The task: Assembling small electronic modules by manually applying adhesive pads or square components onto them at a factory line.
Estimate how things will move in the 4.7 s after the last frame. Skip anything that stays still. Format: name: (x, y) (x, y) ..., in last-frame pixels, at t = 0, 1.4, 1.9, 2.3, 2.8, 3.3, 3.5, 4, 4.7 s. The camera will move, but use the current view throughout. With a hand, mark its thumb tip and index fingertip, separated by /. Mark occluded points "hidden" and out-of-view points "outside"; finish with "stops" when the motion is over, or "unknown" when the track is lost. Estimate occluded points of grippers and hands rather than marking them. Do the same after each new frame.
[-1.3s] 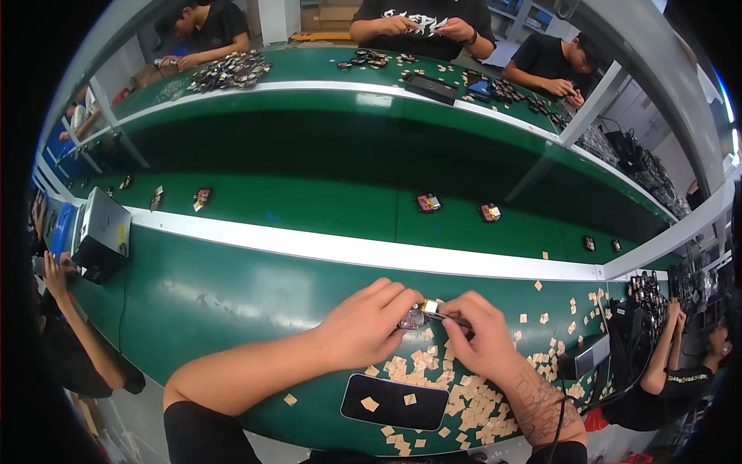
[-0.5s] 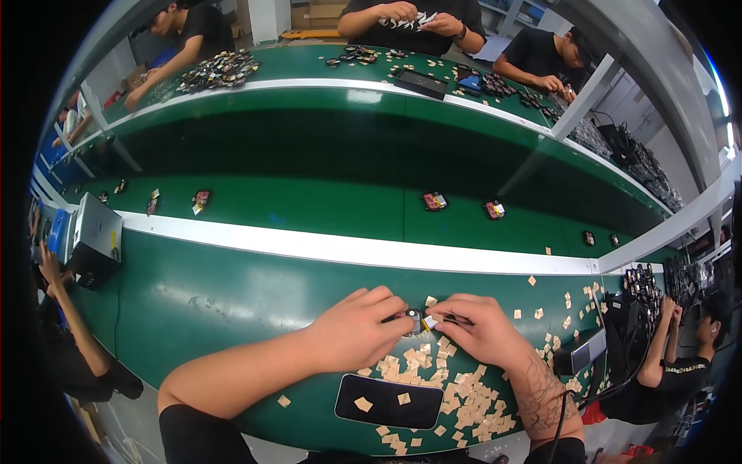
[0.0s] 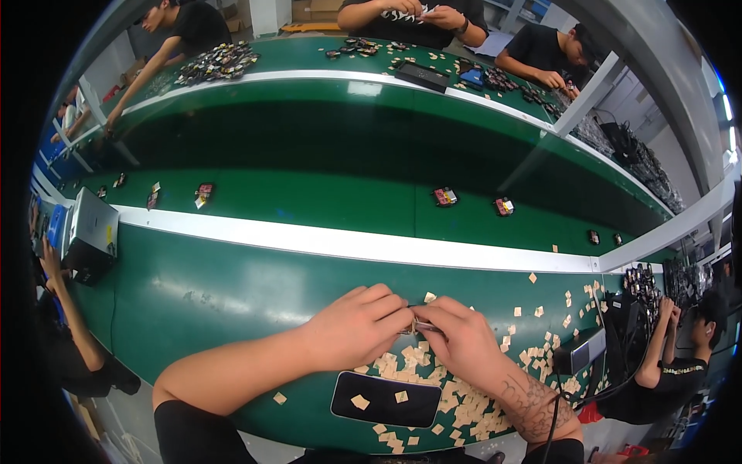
small black electronic module: (409, 325) (397, 304) (391, 192) (402, 188) (439, 194) (487, 206) stops
small black electronic module: (204, 193) (204, 193) (204, 193) (204, 193) (204, 193) (204, 193) (204, 193) (204, 193) (289, 199)
black tweezers: (431, 327) (430, 306) (445, 287) (446, 286) (445, 291) (453, 296) (445, 302) (454, 299) (460, 306)
left hand: (390, 337)/(403, 321) (393, 313)/(395, 297) (387, 201)/(399, 182) (408, 199)/(410, 189) (453, 205)/(458, 195) unknown
right hand: (425, 328)/(416, 311) (413, 308)/(416, 298) (431, 294)/(438, 272) (431, 295)/(436, 274) (427, 300)/(430, 278) (435, 300)/(442, 278) (426, 300)/(432, 280) (434, 303)/(439, 282) (442, 301)/(441, 300)

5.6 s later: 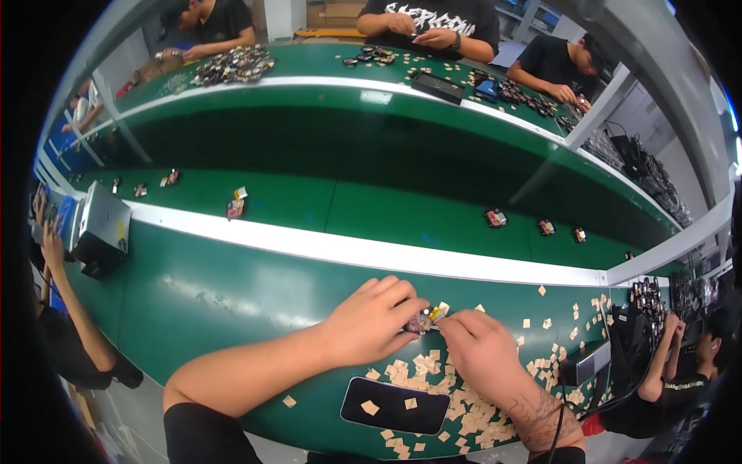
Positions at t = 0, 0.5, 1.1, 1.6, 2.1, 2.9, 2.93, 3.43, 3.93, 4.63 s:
small black electronic module: (420, 321) (418, 320) (424, 318) (422, 319) (420, 326) (456, 338) (458, 336) (467, 338) (466, 225) (466, 225)
small black electronic module: (235, 209) (235, 209) (235, 209) (235, 209) (235, 209) (235, 209) (235, 209) (235, 209) (235, 209) (444, 332)
black tweezers: (438, 328) (464, 321) (457, 331) (451, 334) (448, 336) (430, 321) (431, 318) (446, 304) (474, 311) (423, 330)
left hand: (410, 338)/(426, 307) (413, 338)/(427, 307) (411, 341)/(421, 328) (402, 339)/(417, 326) (414, 343)/(419, 324) (404, 340)/(419, 319) (404, 338)/(419, 319) (406, 335)/(408, 323) (389, 227)/(396, 191) (397, 328)/(406, 274)
right hand: (450, 341)/(440, 323) (445, 328)/(446, 313) (446, 332)/(440, 316) (436, 334)/(433, 313) (434, 334)/(431, 319) (422, 323)/(430, 310) (422, 323)/(430, 310) (435, 314)/(443, 298) (455, 305)/(456, 305) (435, 338)/(420, 324)

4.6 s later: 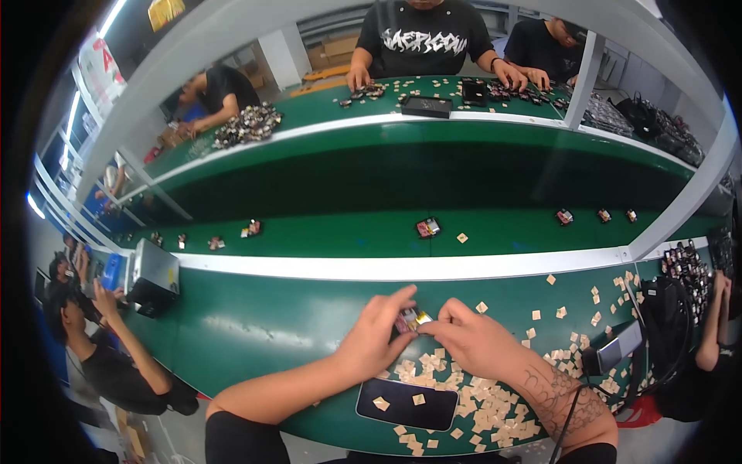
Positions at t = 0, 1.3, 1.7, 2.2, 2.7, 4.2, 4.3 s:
small black electronic module: (408, 320) (432, 337) (425, 330) (425, 329) (417, 331) (407, 335) (408, 336)
black tweezers: (431, 332) (456, 338) stops
left hand: (411, 333)/(408, 283) (422, 350)/(429, 317) (421, 347)/(424, 314) (421, 348)/(425, 314) (417, 346)/(424, 315) (419, 357)/(421, 334) (419, 357)/(421, 334)
right hand: (444, 338)/(427, 326) (449, 349)/(437, 329) (463, 348)/(446, 324) (453, 347)/(444, 326) (453, 343)/(443, 329) (433, 340)/(433, 331) (433, 340)/(432, 331)

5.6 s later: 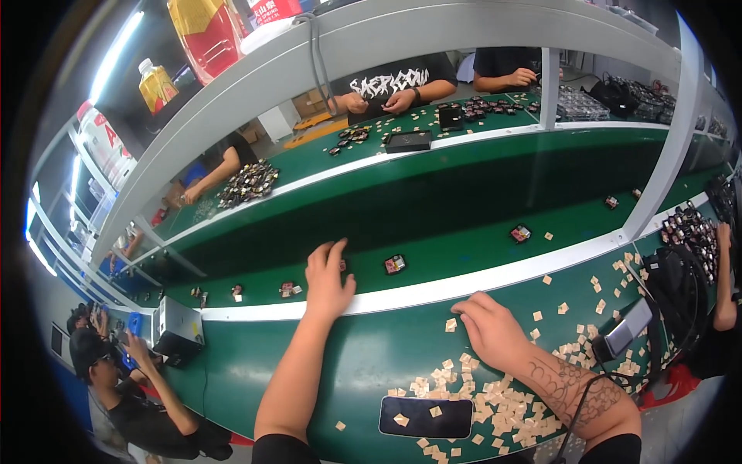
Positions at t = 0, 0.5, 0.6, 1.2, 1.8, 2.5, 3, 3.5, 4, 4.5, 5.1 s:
small black electronic module: (341, 266) (415, 330) (415, 335) (394, 339) (395, 337) (407, 339) (406, 338) (403, 342) (411, 339) (404, 257) (413, 252)
small black electronic module: (288, 289) (288, 289) (288, 289) (288, 289) (288, 289) (288, 289) (288, 289) (288, 289) (288, 289) (288, 289) (394, 301)
black tweezers: (468, 316) (468, 310) (471, 315) (450, 349) (469, 336) (467, 338) (453, 349) (459, 351) (463, 336) (463, 320) (462, 324)
left hand: (352, 277)/(346, 242) (431, 348)/(440, 327) (434, 362)/(439, 327) (431, 362)/(436, 335) (431, 362)/(431, 337) (433, 369)/(437, 354) (434, 369)/(434, 353) (436, 367)/(436, 347) (436, 358)/(433, 337) (402, 257)/(397, 246) (401, 319)/(399, 289)
right hand: (464, 319)/(456, 310) (463, 312)/(452, 302) (466, 315)/(454, 304) (459, 354)/(455, 346) (456, 344)/(453, 334) (456, 347)/(447, 337) (451, 354)/(441, 340) (449, 354)/(445, 348) (444, 347)/(441, 338) (454, 324)/(458, 310) (459, 326)/(450, 320)

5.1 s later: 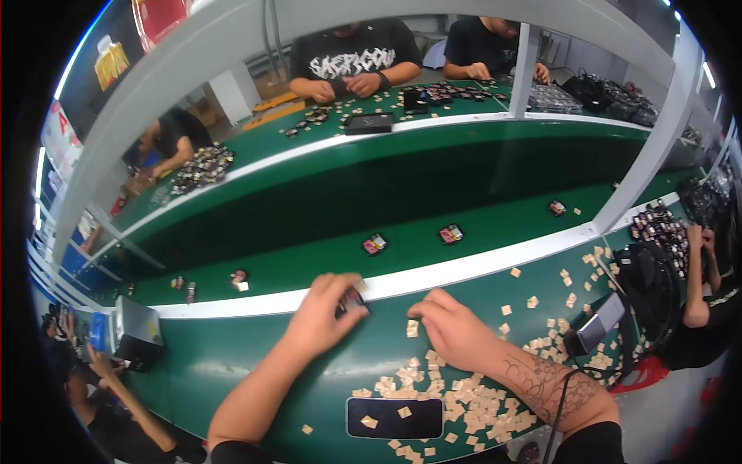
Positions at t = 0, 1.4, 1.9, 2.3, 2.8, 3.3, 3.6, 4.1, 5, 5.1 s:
small black electronic module: (350, 302) (397, 350) (400, 353) (399, 350) (396, 352) (390, 354) (391, 352) (386, 340) (394, 236) (394, 236)
black tweezers: (424, 320) hidden (422, 332) (436, 339) (422, 348) (425, 350) (424, 338) (426, 334) (441, 310) (449, 304)
left hand: (359, 314)/(356, 282) (397, 367)/(400, 334) (398, 370)/(400, 344) (396, 370)/(400, 353) (398, 368)/(396, 352) (400, 369)/(397, 347) (400, 371)/(397, 349) (398, 349)/(394, 334) (94, 381)/(101, 384) unknown
right hand: (422, 322)/(411, 316) (428, 358)/(416, 349) (412, 340)/(405, 329) (422, 351)/(415, 338) (412, 353)/(406, 341) (411, 353)/(407, 344) (412, 345)/(407, 329) (404, 344)/(403, 332) (421, 309)/(413, 299) (417, 310)/(409, 302)

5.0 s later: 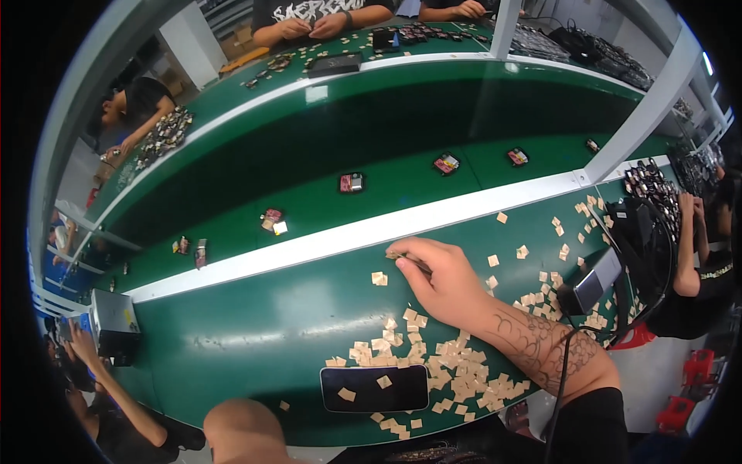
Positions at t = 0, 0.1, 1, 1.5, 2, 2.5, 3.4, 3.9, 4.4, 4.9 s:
small black electronic module: (272, 219) (272, 219) (314, 216) (379, 281) (376, 296) (386, 300) (386, 305) (387, 306) (376, 292) (349, 191)
black tweezers: (416, 262) (425, 255) (405, 271) (398, 286) (389, 300) (402, 282) (392, 299) (403, 301) (401, 290) (411, 261)
right hand: (393, 260)/(385, 250) (391, 262)/(383, 253) (394, 270)/(387, 263) (395, 285)/(383, 278) (403, 306)/(390, 298) (395, 286)/(382, 267) (389, 305)/(383, 295) (390, 302)/(386, 294) (382, 297)/(381, 286) (399, 260)/(396, 254)

